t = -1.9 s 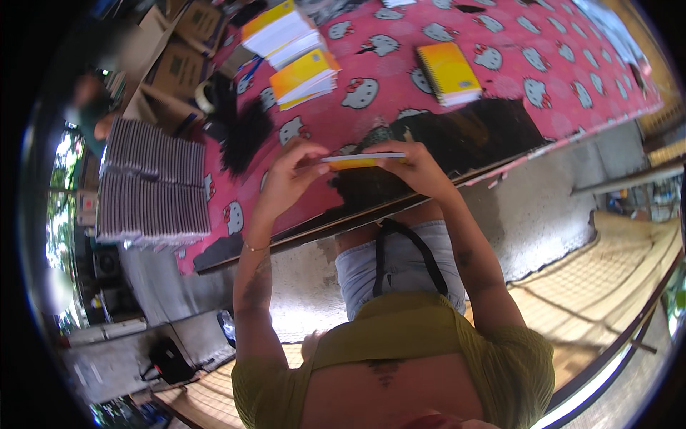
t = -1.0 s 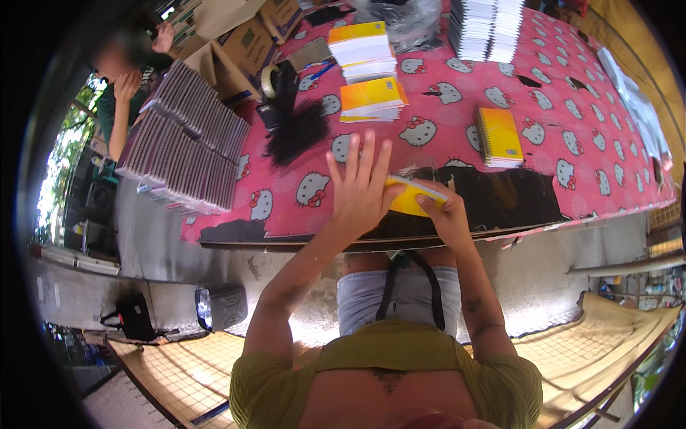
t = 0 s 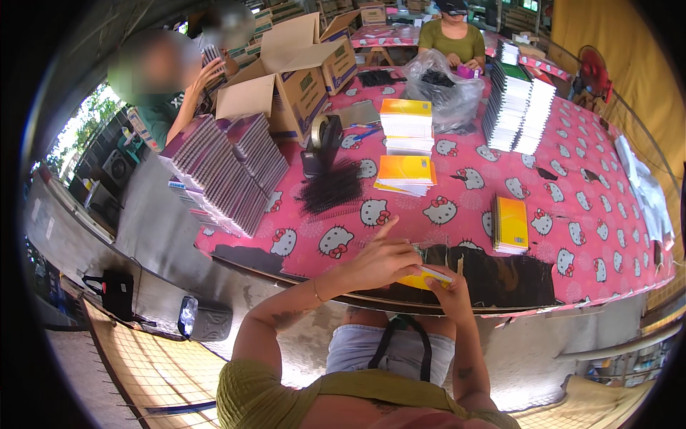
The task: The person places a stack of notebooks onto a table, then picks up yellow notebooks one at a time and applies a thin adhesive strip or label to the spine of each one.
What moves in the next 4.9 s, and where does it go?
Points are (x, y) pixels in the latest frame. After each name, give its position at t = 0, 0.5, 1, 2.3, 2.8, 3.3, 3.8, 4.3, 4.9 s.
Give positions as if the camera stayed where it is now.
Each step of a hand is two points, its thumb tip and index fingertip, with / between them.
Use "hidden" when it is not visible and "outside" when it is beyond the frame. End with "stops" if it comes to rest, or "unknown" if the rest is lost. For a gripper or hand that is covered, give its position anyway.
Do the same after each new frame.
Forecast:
yellow notebook: (423, 278) (431, 274) (429, 274) (424, 278) (428, 283) (420, 285) (445, 252) (514, 221) (507, 221)
black spiral coil: (416, 265) (421, 263) hidden (429, 278) (434, 278) (444, 270) (456, 260) (499, 221) (495, 219)
left hand: (417, 274)/(416, 265) (421, 287)/(425, 251) (423, 304)/(421, 261) (422, 278)/(425, 266) (425, 280)/(427, 271) (422, 282)/(426, 272) (431, 264)/(436, 246) (404, 226)/(409, 215) (394, 184)/(399, 174)
right hand: (427, 280)/(423, 268) (428, 277)/(425, 265) (424, 277)/(422, 265) (411, 279)/(412, 269) (437, 286)/(436, 272) (438, 284)/(438, 281) (440, 272)/(459, 246) (527, 218)/(535, 208) (491, 213)/(513, 189)

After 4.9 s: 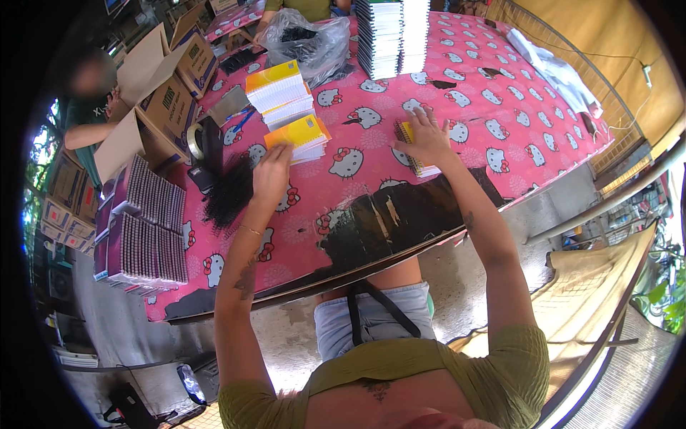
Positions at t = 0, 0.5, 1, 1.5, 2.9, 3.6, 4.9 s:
yellow notebook: (294, 134) (297, 136) (342, 185) (357, 218) (361, 225) (372, 231) (367, 230)
black spiral coil: hidden hidden hidden hidden (319, 218) (340, 219) (345, 228)
left hand: (290, 158)/(290, 146) (291, 156)/(294, 147) (315, 194)/(318, 178) (270, 208)/(266, 202) (332, 223)/(335, 212) (372, 262)/(349, 219) (392, 267)/(374, 225)
right hand: (401, 143)/(414, 112) (404, 151)/(409, 120) (367, 199)/(372, 163) (371, 219)/(368, 206) (377, 232)/(365, 217) (383, 234)/(374, 216) (379, 238)/(369, 222)

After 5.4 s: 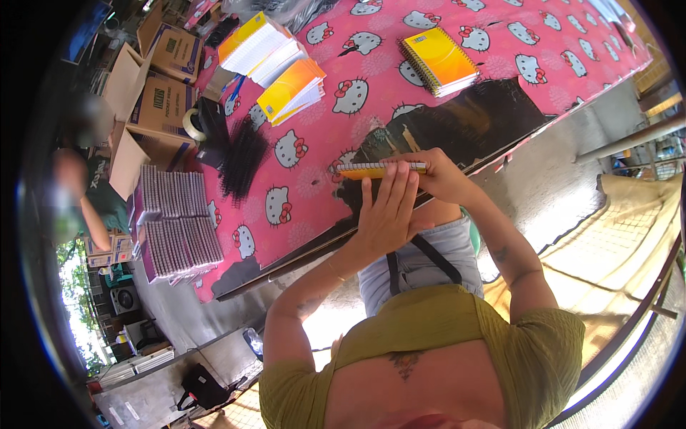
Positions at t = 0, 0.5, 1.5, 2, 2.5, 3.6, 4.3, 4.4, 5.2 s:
yellow notebook: (381, 169) (398, 170) (382, 135) (418, 56) (440, 54) stops
black spiral coil: (370, 166) (400, 166) (365, 133) (382, 51) (421, 63) stops
left hand: (428, 208)/(406, 162) (411, 171)/(406, 160) (384, 156)/(374, 135) (388, 50)/(383, 37) (427, 75)/(433, 67) (401, 33)/(390, 21) (270, 86)/(259, 86) (270, 91)/(268, 92) (278, 104)/(276, 110)
right hand: (404, 177)/(389, 159) (424, 172)/(416, 156) (411, 166)/(415, 135) (478, 76)/(484, 53) (468, 83)/(475, 61) (472, 86)/(481, 60) (320, 97)/(327, 64) (312, 105)/(318, 71) (296, 63)/(309, 56)

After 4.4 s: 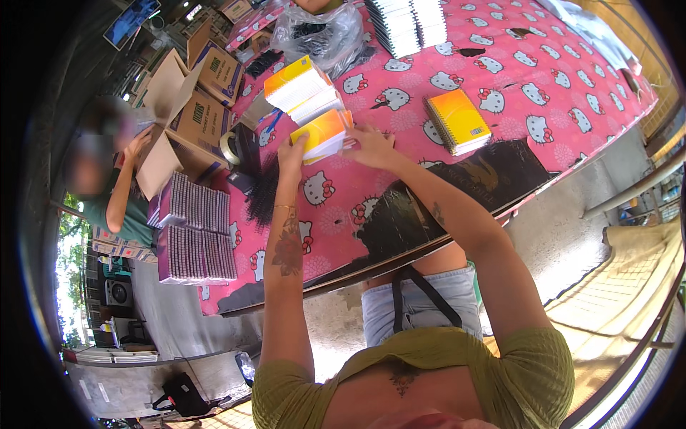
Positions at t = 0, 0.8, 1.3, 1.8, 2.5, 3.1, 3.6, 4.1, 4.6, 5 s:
yellow notebook: (318, 132) (319, 127) (354, 133) (360, 167) (381, 202) (396, 201) (397, 200) (395, 202) (403, 201) (407, 209)
small stack of yellow notebooks: (322, 137) (325, 133) (356, 142) (352, 136) stops
black spiral coil: hidden hidden hidden hidden hidden (282, 197) (344, 208) (352, 200) (363, 190) (358, 205)
left hand: (305, 133)/(302, 133) (312, 146)/(308, 152) (342, 130)/(343, 112) (345, 175)/(348, 164) (374, 207)/(364, 183) (307, 202)/(301, 192) (355, 207)/(353, 198) (360, 205)/(357, 189) (395, 211)/(371, 178) (405, 236)/(380, 204)
right hand: (342, 153)/(351, 121) (331, 111)/(343, 105) (354, 210)/(344, 177) (392, 179)/(397, 144) (403, 202)/(400, 189) (417, 205)/(407, 196) (416, 204)/(407, 196) (414, 203)/(404, 195) (417, 200)/(409, 191) (417, 211)/(410, 198)

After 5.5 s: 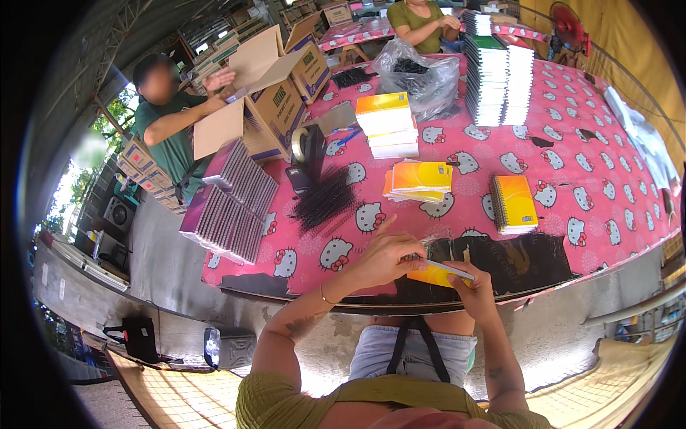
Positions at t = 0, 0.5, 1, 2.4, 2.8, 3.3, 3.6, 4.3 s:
yellow notebook: (439, 273) (443, 271) (439, 270) (423, 270) (422, 265) (419, 269) (431, 272) (436, 275)
black spiral coil: (413, 258) (406, 249) (404, 248) (395, 257) (411, 251) (412, 259) (431, 270) (441, 272)
left hand: (423, 269)/(420, 260) (432, 295)/(424, 252) (437, 305)/(428, 260) (443, 311)/(433, 264) (444, 300)/(435, 256) (445, 293)/(447, 260) (437, 278)/(441, 260) (438, 276)/(440, 266)
right hand: (450, 277)/(445, 266) (450, 273)/(449, 261) (446, 276)/(442, 264) (432, 278)/(428, 264) (433, 279)/(429, 265) (430, 282)/(429, 272) (429, 282)/(429, 268) (450, 281)/(449, 272)

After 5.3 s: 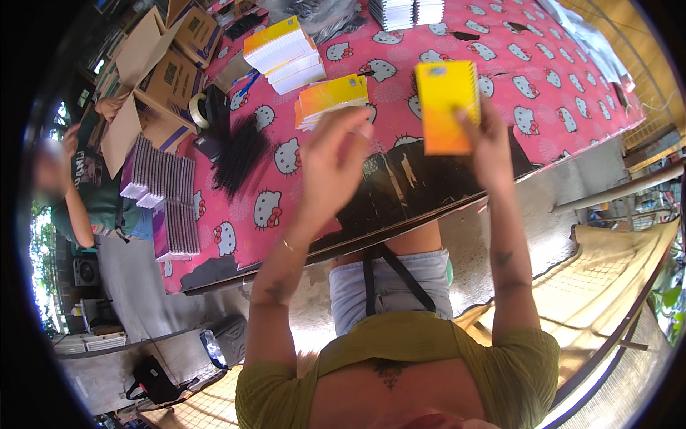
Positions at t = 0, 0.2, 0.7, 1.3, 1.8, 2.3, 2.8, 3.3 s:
yellow notebook: (448, 107) (449, 89) (447, 95) stops
yellow notebook: (333, 95) (333, 95) (336, 93) (375, 177) (380, 183) stops
black spiral coil: (475, 102) (465, 81) (466, 85) stops
black spiral coil: hidden hidden hidden hidden hidden (291, 163) (332, 172) (341, 174)
left hand: (366, 130)/(365, 113) (344, 106)/(339, 91) (330, 117)/(334, 103) (369, 180)/(370, 158) (264, 165)/(259, 156) (299, 169)/(295, 159) (338, 176)/(337, 164) (345, 179)/(348, 165)
right hand: (457, 109)/(455, 92) (458, 84)/(464, 68) (443, 103)/(453, 80) (385, 181)/(392, 155) (393, 187)/(386, 177) (398, 184)/(392, 174) stops

